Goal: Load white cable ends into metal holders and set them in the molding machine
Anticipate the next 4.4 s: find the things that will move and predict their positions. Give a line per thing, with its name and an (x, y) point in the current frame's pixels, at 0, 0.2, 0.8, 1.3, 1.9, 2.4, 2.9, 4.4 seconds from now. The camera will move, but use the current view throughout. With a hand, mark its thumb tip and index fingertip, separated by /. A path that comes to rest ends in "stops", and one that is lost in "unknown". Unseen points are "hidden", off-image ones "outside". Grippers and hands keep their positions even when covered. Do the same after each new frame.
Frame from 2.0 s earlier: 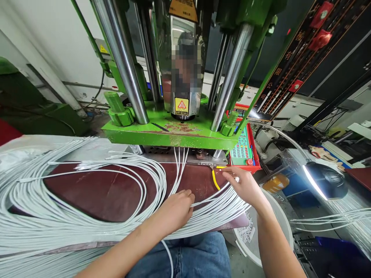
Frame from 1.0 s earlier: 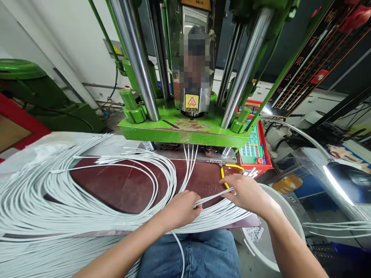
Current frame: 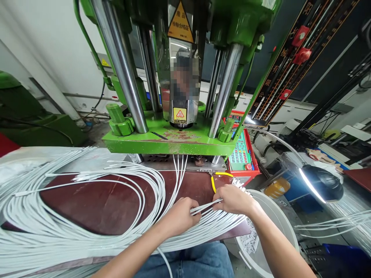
bunch of white cables with bare plugs: (205, 206) (207, 201) (231, 248) (246, 222) (218, 216) (222, 217) (228, 221) (233, 221)
metal holder bar: (204, 171) (204, 171) (204, 171) (204, 171) (201, 169) (226, 178) (234, 188) (235, 191)
left hand: (201, 213)/(200, 218) (207, 211)/(206, 213) (247, 265)/outside (257, 225)/(260, 235) (226, 214)/(228, 217) (231, 217)/(231, 228) (240, 223)/(238, 238) (244, 222)/(241, 236)
right hand: (215, 208)/(215, 206) (213, 201)/(213, 200) (228, 227)/(224, 226) (241, 193)/(224, 200) (204, 171)/(205, 166) (226, 186)/(227, 181) (237, 192)/(229, 189) (237, 196)/(227, 192)

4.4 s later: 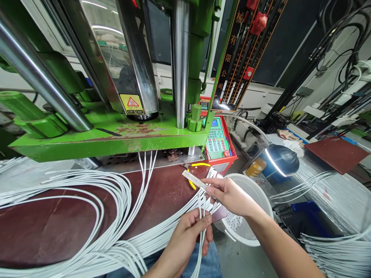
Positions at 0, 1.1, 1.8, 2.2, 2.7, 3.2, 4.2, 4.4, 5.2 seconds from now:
bunch of white cables with bare plugs: (203, 214) (202, 210) (200, 211) (200, 211) (201, 213) (202, 224) (205, 225) (205, 225) (202, 224)
metal holder bar: (201, 185) (201, 186) (205, 183) (205, 185) (207, 187) (211, 184) stops
left hand: (213, 213)/(212, 226) (204, 205)/(208, 212) (210, 208)/(205, 222) (211, 208)/(205, 223) (211, 208)/(208, 224) (200, 203)/(201, 212) (207, 212)/(203, 224) (206, 210)/(201, 223) (192, 192)/(195, 194)
right hand: (206, 188)/(197, 185) (205, 190)/(198, 184) (209, 185)/(201, 182) (208, 189)/(199, 184) (210, 190)/(200, 185) (214, 185)/(205, 181) stops

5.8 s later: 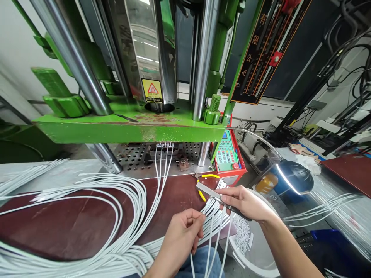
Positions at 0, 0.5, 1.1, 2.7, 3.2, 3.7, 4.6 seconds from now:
bunch of white cables with bare plugs: (216, 230) (213, 228) (205, 214) (196, 199) stops
metal holder bar: (215, 195) (215, 194) (200, 185) (191, 182) stops
metal holder bar: hidden hidden hidden hidden hidden (168, 184) (167, 214)
bunch of white cables with molded plugs: (162, 169) (162, 169) (162, 169) (143, 161) (141, 161) (164, 217) outside
white plastic sprue: (165, 145) (165, 145) (165, 145) hidden hidden (171, 189) (169, 243)
left hand: (208, 212)/(204, 228) (206, 209)/(203, 222) (203, 212)/(201, 222) (164, 158)/(170, 159) (162, 157)/(168, 158) (164, 207)/(185, 209) (155, 202)/(162, 218)
right hand: (220, 197)/(211, 194) (218, 198)/(209, 194) (207, 189)/(199, 187) (176, 151)/(179, 157) unknown

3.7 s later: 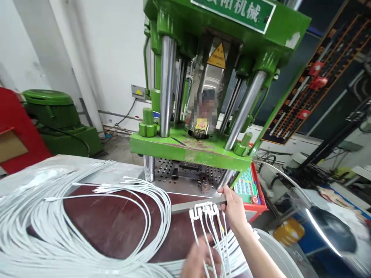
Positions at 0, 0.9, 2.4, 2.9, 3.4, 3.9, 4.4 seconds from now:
metal holder bar: (196, 204) (205, 234) (226, 243) (248, 221) (225, 197) (207, 197) (205, 198)
bunch of white cables with molded plugs: (209, 236) outside outside (254, 275) (171, 222) (128, 194) (122, 197)
white plastic sprue: (204, 210) (221, 260) outside hidden hidden hidden hidden
left hand: (200, 226)/(212, 235) (198, 219)/(198, 238) (215, 224)/(211, 245) outside unknown
right hand: (226, 185)/(218, 192) (234, 249)/(223, 229) (286, 265)/(282, 256) (251, 227)/(247, 226) (228, 199)/(229, 205) (209, 198)/(210, 198) (208, 199)/(208, 198)

